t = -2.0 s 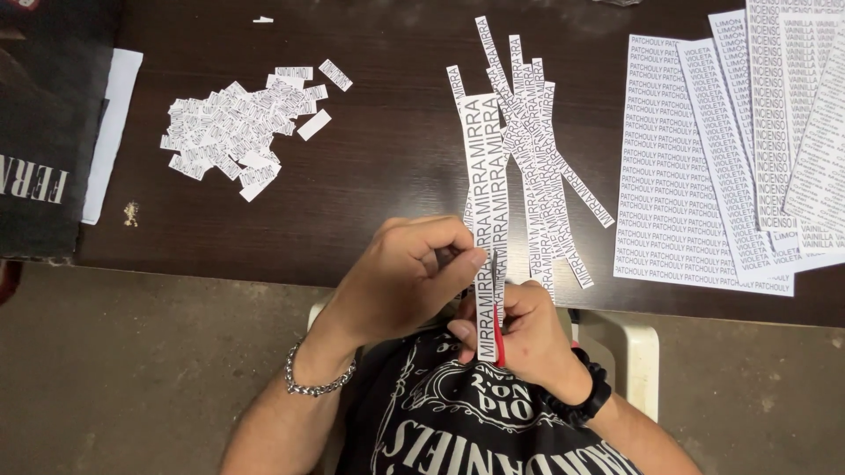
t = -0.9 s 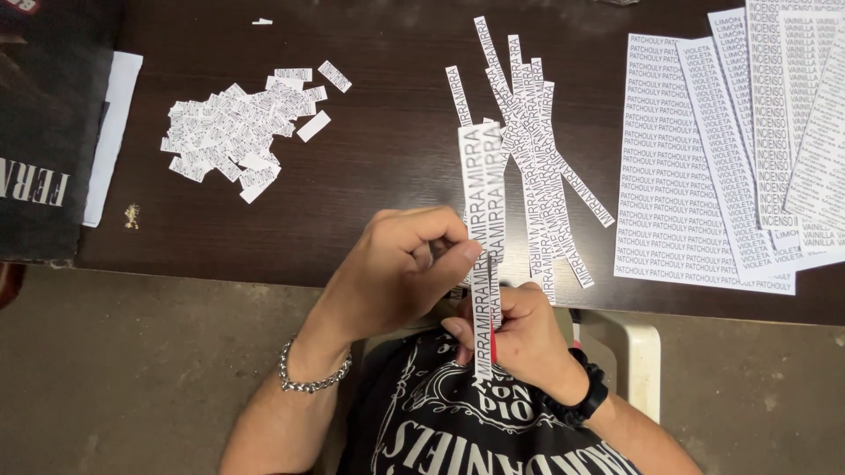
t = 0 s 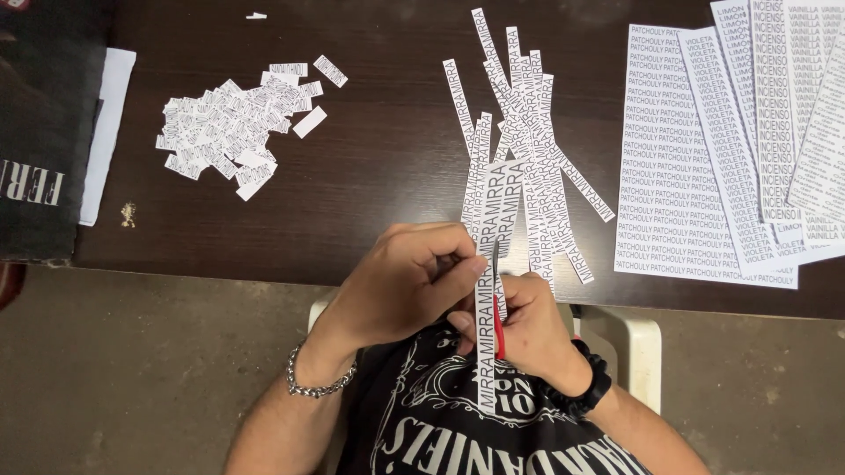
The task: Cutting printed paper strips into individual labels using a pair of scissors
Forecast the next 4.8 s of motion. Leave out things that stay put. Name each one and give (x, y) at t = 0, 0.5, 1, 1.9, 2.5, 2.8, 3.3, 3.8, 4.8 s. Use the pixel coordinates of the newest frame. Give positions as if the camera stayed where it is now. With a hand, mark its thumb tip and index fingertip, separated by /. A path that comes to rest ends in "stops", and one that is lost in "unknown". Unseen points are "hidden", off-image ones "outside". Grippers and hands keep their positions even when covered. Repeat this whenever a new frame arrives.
red-handled scissors: (496, 293) (494, 299) (495, 294) (500, 290) (500, 270) (501, 258) (502, 248) (543, 207) (641, 167)
MIRRA paper strip: (485, 280) (483, 281) (484, 291) (488, 308) (489, 282) (488, 282) (489, 281) (429, 195) (512, 216)
left hand: (477, 263)/(469, 285) (471, 247)/(457, 268) (475, 246)/(462, 267) (484, 264)/(471, 285) (477, 208)/(460, 235) (479, 203)/(464, 229) (483, 209)/(471, 233) (402, 147)/(407, 177) (400, 186)/(394, 165)
right hand: (449, 321)/(464, 333) (448, 324)/(459, 331) (448, 321)/(459, 330) (449, 315)/(468, 333) (447, 293)/(462, 312) (446, 284)/(462, 300) (446, 269)/(456, 278) (498, 239)/(520, 183) (546, 187)/(578, 150)

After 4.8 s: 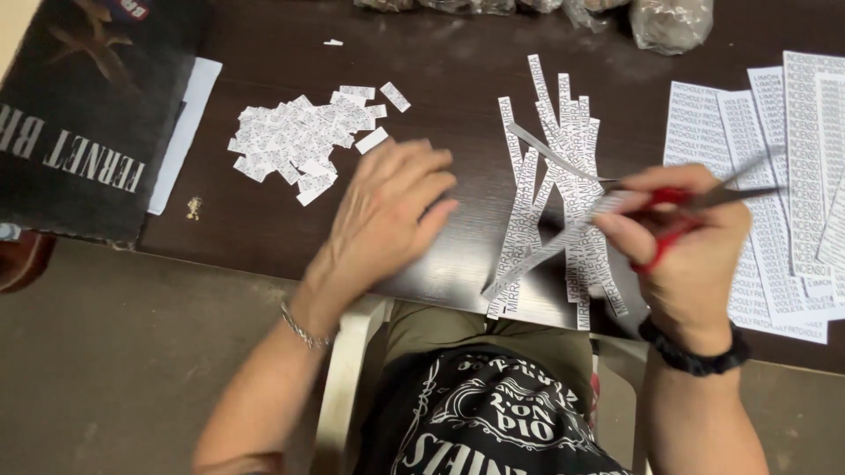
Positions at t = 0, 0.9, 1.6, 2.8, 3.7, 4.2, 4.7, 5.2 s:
red-handled scissors: (693, 207) (720, 275) (707, 288) (626, 190) (463, 250) (458, 239) (440, 238) (442, 226)
MIRRA paper strip: (561, 241) (579, 288) (573, 310) (498, 265) (380, 212) (374, 220) (357, 224) (329, 222)
pile of cut paper labels: (301, 137) (267, 122) (266, 88) stops
left hand: (456, 203)/(452, 184) (265, 135)/(218, 99) (304, 72)/(292, 50) (507, 310)/(507, 269) (415, 190)/(420, 200) (413, 201)/(418, 210) (392, 202)/(398, 212) (387, 190)/(396, 200)
right hand: (597, 217)/(631, 186) (632, 277)/(662, 255) (618, 296)/(649, 268) (551, 206)/(575, 181) (436, 292)/(432, 254) (424, 278)/(422, 255) (409, 276)/(408, 255) (411, 261)/(414, 255)

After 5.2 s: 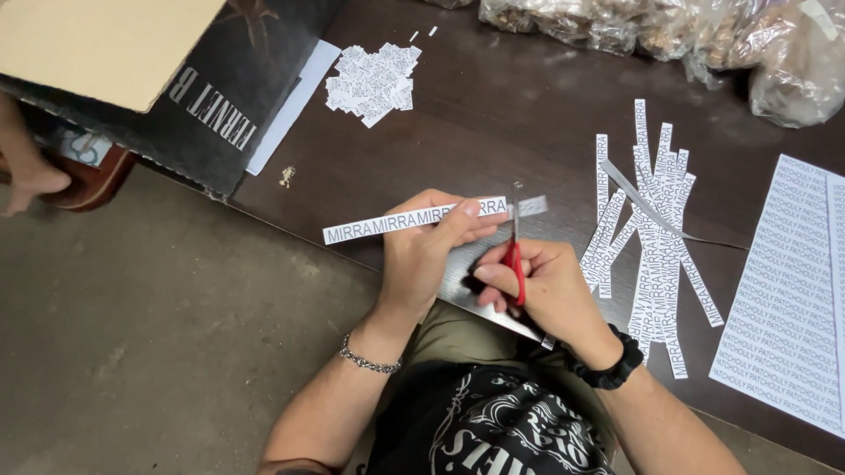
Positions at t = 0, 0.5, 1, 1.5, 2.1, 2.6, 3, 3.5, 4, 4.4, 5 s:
red-handled scissors: (515, 245) (590, 207) (506, 248) (507, 245) (563, 218) (497, 249) (498, 249) (526, 230) (565, 219) (577, 225) (751, 300)
MIRRA paper strip: (416, 218) (437, 210) (454, 209) (435, 211) (451, 220) (472, 212) (474, 212) (448, 218) (473, 223) (450, 313) hidden
left hand: (480, 200)/(483, 211) (465, 219)/(462, 221) (487, 208)/(486, 214) (487, 205)/(490, 218) (469, 217)/(471, 222) (487, 207)/(489, 227) (489, 208)/(491, 228) (492, 219)/(494, 220) (452, 230)/(453, 235) (450, 206)/(449, 200) (478, 361)/(474, 367)
right hand: (478, 273)/(479, 267) (528, 217)/(546, 199) (465, 280)/(463, 260) (469, 274)/(471, 270) (508, 230)/(512, 232) (457, 279)/(457, 260) (456, 275)/(456, 265) (480, 245)/(481, 233) (513, 228)/(513, 234) (519, 233)/(525, 240) (680, 292)/(678, 292)

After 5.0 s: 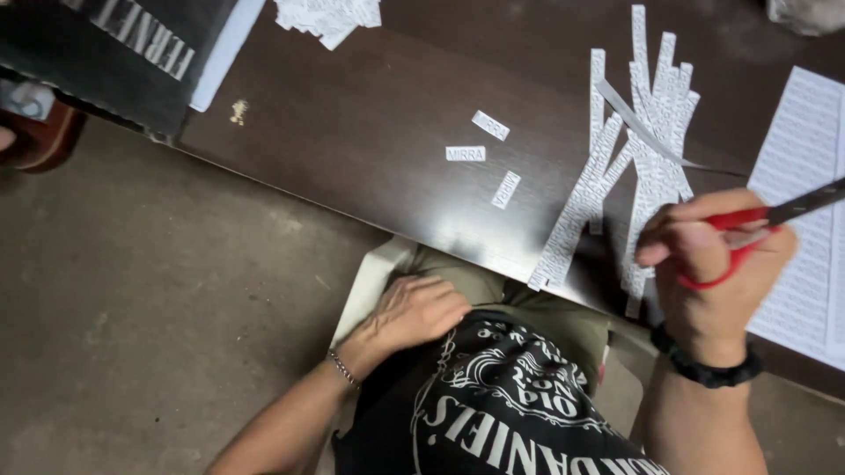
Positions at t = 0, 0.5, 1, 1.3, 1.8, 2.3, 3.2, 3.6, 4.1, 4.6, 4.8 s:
red-handled scissors: (759, 222) (803, 368) (716, 348) (695, 304) (607, 159) (643, 112) (480, 174) (479, 173) (507, 150) (544, 131) (464, 183)
MIRRA paper strip: (576, 205) (576, 205) (592, 191) (596, 186) (567, 173) (469, 146) (405, 120) (408, 130) (368, 129) (370, 121) (388, 106)
left hand: (465, 304)/(461, 310) (509, 317)/(504, 323) (554, 263)/(556, 262) (568, 216)/(567, 222) (507, 216)/(517, 222) (311, 199)/(303, 152) (429, 114)/(438, 124) (425, 130)/(432, 141) (419, 121)/(428, 125) (393, 111)/(402, 123) (411, 86)/(420, 115)
right hand: (682, 217)/(677, 219) (760, 375)/(725, 332) (671, 348)/(652, 319) (631, 309)/(627, 277) (542, 164)/(552, 157) (565, 112)/(580, 106) (443, 216)/(441, 191) (437, 212)/(441, 195) (452, 172)/(454, 158) (489, 148)/(492, 136) (427, 229)/(428, 192)

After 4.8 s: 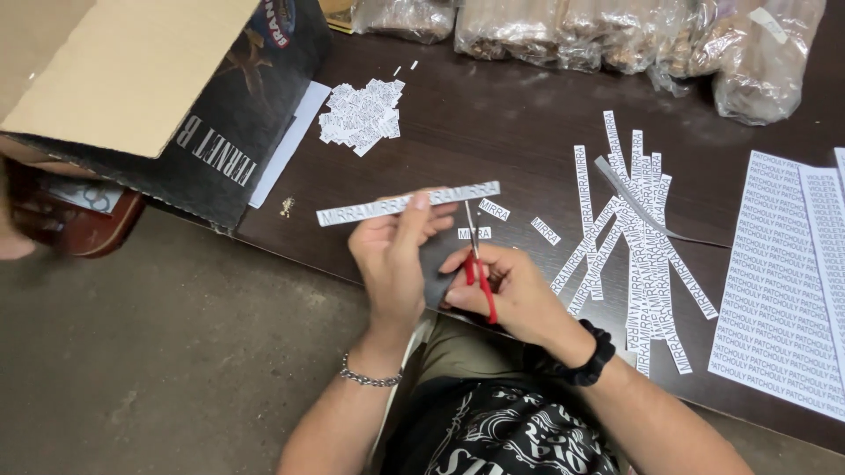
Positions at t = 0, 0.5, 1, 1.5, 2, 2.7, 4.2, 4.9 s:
red-handled scissors: (475, 260) (481, 252) (523, 222) (502, 241) (476, 254) (539, 216) (484, 252) (720, 306)
MIRRA paper strip: (409, 202) (436, 221) (417, 229) (416, 206) (453, 223) (449, 241) (458, 206) (460, 214)
left hand: (427, 188)/(436, 208) (455, 211)/(462, 236) (457, 217)/(466, 210) (423, 210)/(437, 218) (466, 219)/(476, 234) (476, 241)/(480, 223) (459, 206)/(457, 232) (525, 214)/(521, 219)
right hand: (445, 301)/(444, 268) (445, 282)/(447, 269) (470, 239)/(480, 219) (464, 271)/(460, 248) (437, 281)/(444, 277) (477, 235)/(498, 207) (496, 245)/(456, 283) (738, 326)/(651, 318)

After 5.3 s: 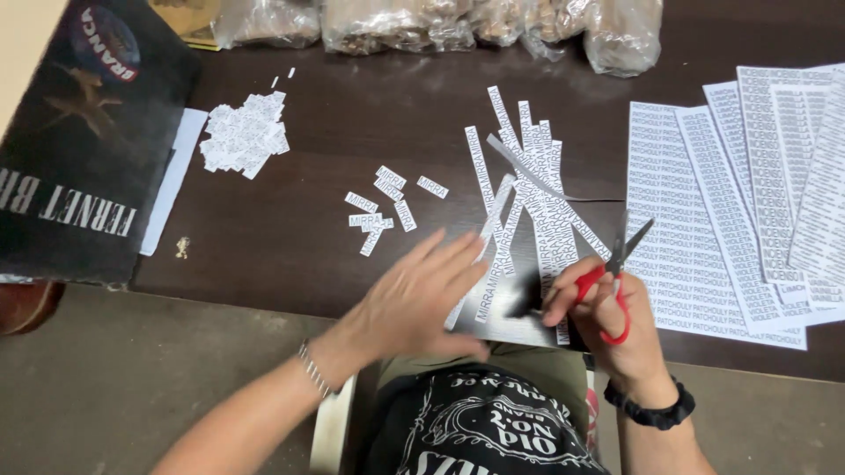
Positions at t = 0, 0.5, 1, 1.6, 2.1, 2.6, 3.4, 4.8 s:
red-handled scissors: (613, 270) (483, 290) (554, 180) (487, 208) (393, 249) (395, 246) (401, 236) (383, 253)
MIRRA paper strip: (481, 248) (440, 284) (397, 263) (336, 270) (262, 249) (273, 247) (256, 254) (287, 243)
left hand: (491, 362)/(487, 262) (413, 330)/(420, 321) (357, 308)/(384, 305) (398, 230)/(406, 246) (344, 209)/(357, 208) (350, 217)/(358, 219) (351, 213)/(361, 217) (351, 220)/(362, 227)
right hand: (601, 272)/(554, 288) (435, 320)/(434, 296) (478, 191)/(500, 174) (418, 218)/(444, 174) (368, 289)/(367, 270) (363, 284)/(360, 264) (367, 271)/(373, 262) (350, 289)/(361, 285)

